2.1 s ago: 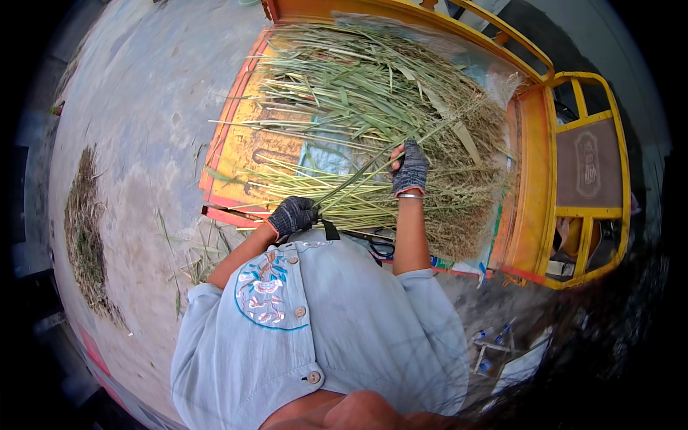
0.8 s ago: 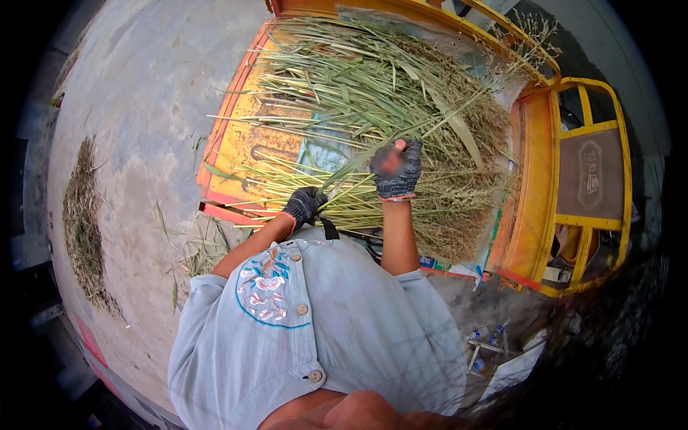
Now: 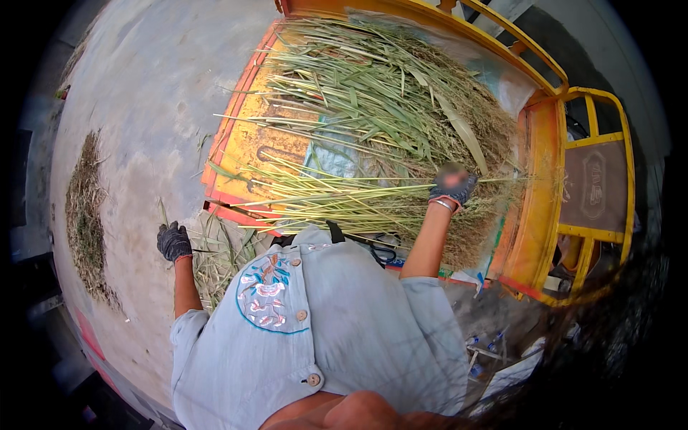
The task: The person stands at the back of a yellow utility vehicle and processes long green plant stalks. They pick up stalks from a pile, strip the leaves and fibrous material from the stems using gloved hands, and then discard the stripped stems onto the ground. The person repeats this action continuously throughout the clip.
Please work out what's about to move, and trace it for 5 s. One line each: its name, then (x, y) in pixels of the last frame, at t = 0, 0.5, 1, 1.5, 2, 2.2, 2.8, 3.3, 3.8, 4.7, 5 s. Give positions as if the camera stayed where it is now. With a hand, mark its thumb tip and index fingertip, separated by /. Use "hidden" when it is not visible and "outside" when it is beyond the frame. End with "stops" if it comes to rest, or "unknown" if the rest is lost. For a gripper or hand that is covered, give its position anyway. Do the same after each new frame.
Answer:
green stalk with seed head: (425, 186) (424, 184) (428, 180) (441, 187) hidden hidden hidden hidden hidden hidden hidden
pair of long stalks with seed heads: hidden hidden hidden hidden (351, 147) (351, 147) (347, 151) (356, 166) (371, 170) (388, 173) (394, 179)
pale leaf sheath strip: hidden hidden hidden hidden hidden hidden hidden hidden hidden (152, 275) (170, 358)
left hand: (181, 230)/(172, 223) (322, 214)/(321, 210) (325, 210)/(324, 218) (216, 223)/(212, 222) (220, 251)/(213, 258) (232, 256)/(228, 258) (237, 221)/(237, 224) (285, 179)/(284, 172) (359, 192)/(359, 203) (220, 229)/(221, 237) (179, 230)/(167, 223)
right hand: (474, 174)/(464, 173) (470, 170)/(456, 167) (473, 161)/(463, 161) (506, 184)/(497, 181) (393, 215)/(389, 221) (402, 184)/(396, 189) (404, 164)/(398, 165) (393, 162)/(391, 160) (398, 166)/(393, 164) (467, 177)/(460, 170) (481, 174)/(472, 168)

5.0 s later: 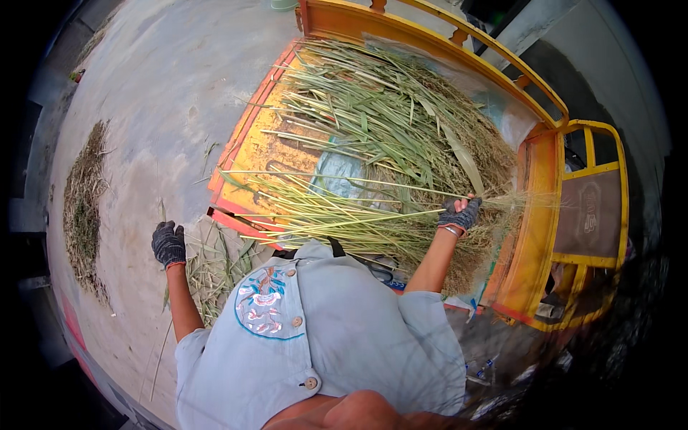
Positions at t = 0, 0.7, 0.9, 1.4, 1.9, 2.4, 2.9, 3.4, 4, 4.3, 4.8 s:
pair of long stalks with seed heads: (398, 201) (396, 208) (386, 210) (393, 208) (418, 214) (423, 209) (426, 214) stops
left hand: (183, 232)/(171, 224) (355, 202)/(352, 193) (366, 207)/(356, 209) (338, 202)/(328, 204) (170, 230)/(159, 227) (334, 211)/(335, 208) (334, 225)/(331, 224) (335, 231)/(332, 227) (336, 242)/(341, 236) stops
right hand: (479, 200)/(471, 194) (454, 201)/(449, 201) (454, 195)/(449, 198) (469, 194)/(460, 193) (490, 206)/(481, 205) (503, 206)/(494, 201) (499, 202)/(490, 202) (496, 202)/(488, 202) (495, 203)/(487, 202) (496, 196)/(488, 195) (498, 195)/(491, 198)

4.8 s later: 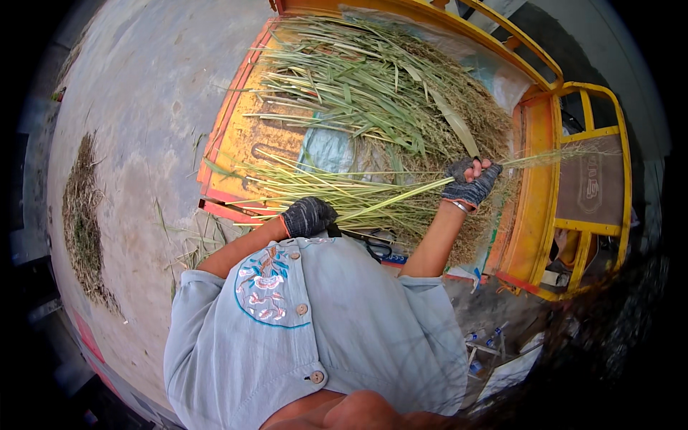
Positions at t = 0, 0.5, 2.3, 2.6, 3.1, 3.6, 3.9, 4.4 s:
pair of long stalks with seed heads: (419, 190) (431, 196) (392, 197) hidden hidden hidden hidden hidden
slender yellow-green stalk: hidden hidden (363, 155) (381, 159) (412, 157) (411, 145) (413, 140) (424, 157)
left hand: (330, 221)/(332, 217) (306, 186)/(303, 189) (298, 186)/(293, 176) (317, 187)/(312, 176) (338, 205)/(334, 202) (337, 206)/(331, 207) (345, 203)/(333, 208) (342, 204)/(343, 196)
right hand: (494, 161)/(487, 164) (514, 186)/(505, 189) (427, 186)/(436, 191) (377, 187)/(396, 181) (359, 187)/(354, 184) (350, 187)/(347, 184) (355, 185)/(350, 186) (372, 177)/(371, 177)

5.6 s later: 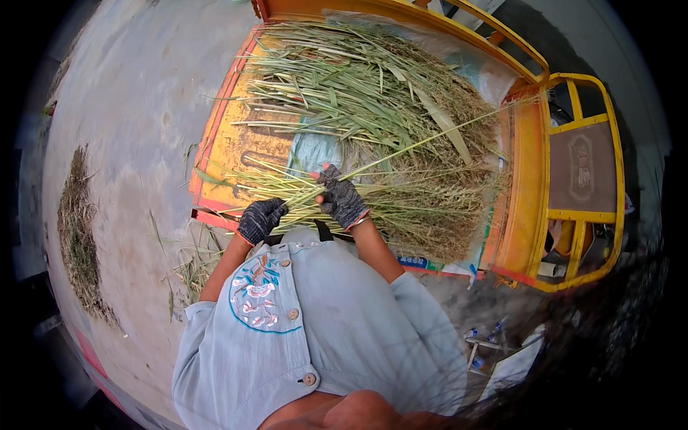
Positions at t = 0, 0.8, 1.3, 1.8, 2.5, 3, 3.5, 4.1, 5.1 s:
slender yellow-green stalk: (382, 160) (366, 201) (376, 207) hidden hidden hidden hidden hidden hidden
pair of thick pale stalks: hidden hidden hidden hidden (345, 139) (345, 141) (342, 164) (328, 182) (322, 163)
left hand: (283, 209)/(282, 209) (209, 271)/(197, 270) (238, 209)/(229, 202) (262, 205)/(254, 196) (290, 183)/(294, 176) (303, 195)/(296, 191) (327, 191)/(326, 174) (327, 184)/(318, 180) (112, 303)/(97, 303)
right hand: (332, 178)/(325, 168) (342, 200)/(342, 208) (408, 194)/(403, 200) (351, 203)/(345, 205) (362, 188)/(365, 188) (374, 144)/(377, 137) (363, 166)/(366, 160) (339, 193)/(346, 185) (364, 170)/(375, 159)

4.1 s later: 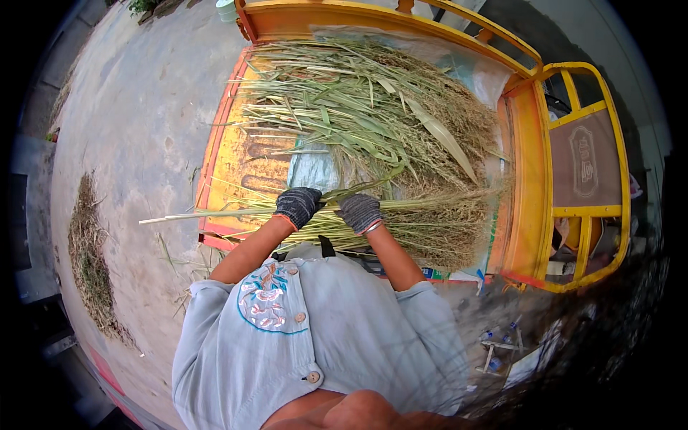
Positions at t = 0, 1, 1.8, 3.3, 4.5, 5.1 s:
pair of thick pale stalks: (325, 202) (317, 184) (296, 168) (276, 155) (287, 186) (269, 181)
left hand: (322, 206)/(313, 202) (126, 327)/(113, 327) (300, 203)/(296, 188) (162, 228)/(165, 227) (247, 190)/(255, 182) (237, 179)/(240, 179)
right hand: (336, 212)/(342, 203) (358, 187)/(369, 175) (331, 188)/(344, 184) (320, 179)/(339, 176) (333, 227)/(336, 229) (317, 210)/(324, 205)

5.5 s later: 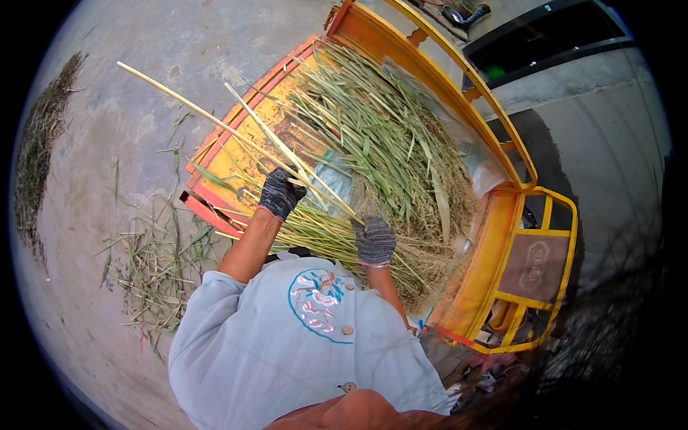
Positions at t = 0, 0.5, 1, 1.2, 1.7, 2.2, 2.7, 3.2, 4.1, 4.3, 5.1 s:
pair of thick pale stalks: (317, 188) (377, 184) (315, 186) (330, 201) hidden hidden hidden hidden hidden hidden hidden
pale stalk with bushy seed head: hidden hidden hidden hidden hidden (352, 185) (384, 202) (392, 244) (377, 244) hidden hidden
left hand: (286, 165)/(290, 166) (145, 166)/(146, 162) (327, 227)/(325, 230) (209, 186)/(209, 190) (179, 224)/(159, 225) (205, 205)/(201, 211) (353, 214)/(365, 191) (374, 237)/(374, 232) (164, 181)/(153, 165) (148, 198)/(139, 197) (218, 212)/(212, 215)
right hand: (354, 224)/(364, 223) (382, 219)/(388, 221) (346, 216)/(350, 208) (361, 225)/(361, 218) (366, 220)/(372, 214) (363, 205)/(369, 201) (407, 238)/(411, 231) (463, 308)/(463, 301) (420, 266)/(413, 265) (400, 255)/(399, 263) (408, 213)/(404, 213)

